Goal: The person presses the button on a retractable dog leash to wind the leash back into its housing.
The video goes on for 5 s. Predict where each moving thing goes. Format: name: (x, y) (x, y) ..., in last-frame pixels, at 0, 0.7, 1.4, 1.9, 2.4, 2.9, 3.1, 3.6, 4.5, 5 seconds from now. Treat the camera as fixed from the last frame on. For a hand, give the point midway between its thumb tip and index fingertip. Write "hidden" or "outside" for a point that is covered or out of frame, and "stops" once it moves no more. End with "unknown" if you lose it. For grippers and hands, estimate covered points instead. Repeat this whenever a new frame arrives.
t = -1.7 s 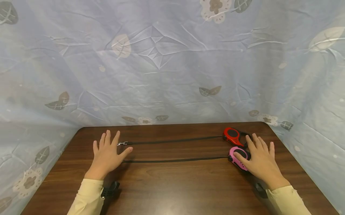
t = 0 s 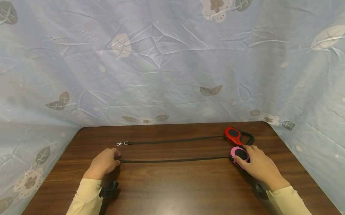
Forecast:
left hand: (119, 158) (117, 161) (114, 163) (110, 166) (109, 167) (111, 165) (110, 160) (110, 157) stops
right hand: (237, 151) (237, 153) (238, 154) (240, 152) (239, 153) (240, 153) (242, 152) (246, 163) (244, 171) (242, 167)

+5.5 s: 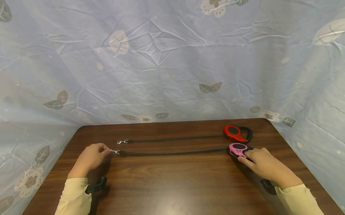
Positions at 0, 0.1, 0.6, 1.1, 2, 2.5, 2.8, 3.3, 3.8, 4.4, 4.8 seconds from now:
pink retractable dog leash: (239, 149) (239, 148) (240, 136) (241, 132) (242, 129) (244, 128) (243, 125) stops
left hand: (110, 151) (109, 148) (105, 140) (104, 136) (103, 134) (102, 133) stops
right hand: (242, 161) (242, 161) (242, 153) (244, 151) (243, 151) (245, 148) (244, 146) (246, 145) stops

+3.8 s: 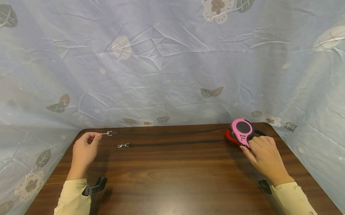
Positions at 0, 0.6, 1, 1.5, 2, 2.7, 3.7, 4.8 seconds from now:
pink retractable dog leash: (242, 130) (242, 132) (243, 132) (247, 131) (248, 131) (237, 134) (231, 131) (234, 128)
left hand: (101, 134) (102, 135) (103, 134) (101, 134) (103, 135) (111, 136) (113, 137) (119, 137)
right hand: (246, 150) (247, 150) (248, 150) (252, 150) (252, 150) (244, 152) (234, 148) (237, 145)

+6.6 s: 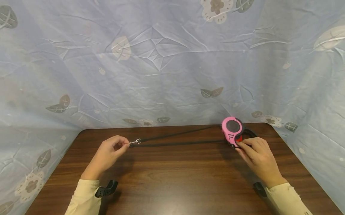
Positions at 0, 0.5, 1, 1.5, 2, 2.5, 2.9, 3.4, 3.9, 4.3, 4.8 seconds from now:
pink retractable dog leash: (232, 129) (230, 130) (226, 132) (224, 132) (223, 132) (220, 134) (217, 137) (212, 139) (206, 143) (203, 145) (198, 149)
left hand: (128, 145) (129, 144) (135, 146) (138, 145) (141, 143) (146, 145) (149, 146) (154, 148) (159, 150) (161, 153) (164, 155)
right hand: (236, 146) (234, 147) (231, 149) (229, 149) (228, 150) (225, 152) (221, 155) (217, 158) (213, 161) (210, 163) (207, 167)

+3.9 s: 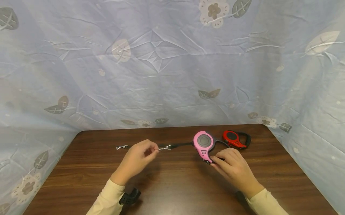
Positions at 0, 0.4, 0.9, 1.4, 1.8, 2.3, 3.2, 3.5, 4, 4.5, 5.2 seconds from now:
pink retractable dog leash: (204, 143) (201, 145) (196, 149) (195, 151) (194, 158) (192, 165) (193, 170) stops
left hand: (157, 151) (160, 153) (163, 155) (164, 158) (165, 162) (164, 168) (163, 171) (164, 172) (164, 172) (160, 161) (153, 150)
right hand: (211, 160) (208, 162) (205, 166) (204, 168) (202, 172) (200, 177) (203, 186) (203, 186) (203, 186) (210, 170) (220, 153)

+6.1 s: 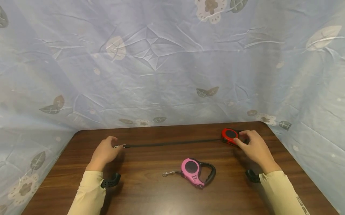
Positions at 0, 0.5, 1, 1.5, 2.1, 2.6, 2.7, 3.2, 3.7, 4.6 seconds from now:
red retractable dog leash: (231, 135) (231, 135) (231, 136) (232, 137) (234, 140) (234, 141) (234, 141) (234, 143) (230, 142) (227, 127)
left hand: (120, 143) (121, 145) (120, 148) (121, 153) (121, 151) (118, 147) (118, 146) (116, 142) (117, 142) (118, 139)
right hand: (235, 136) (236, 139) (234, 143) (235, 146) (238, 149) (238, 152) (237, 152) (237, 154) (234, 153) (232, 139)

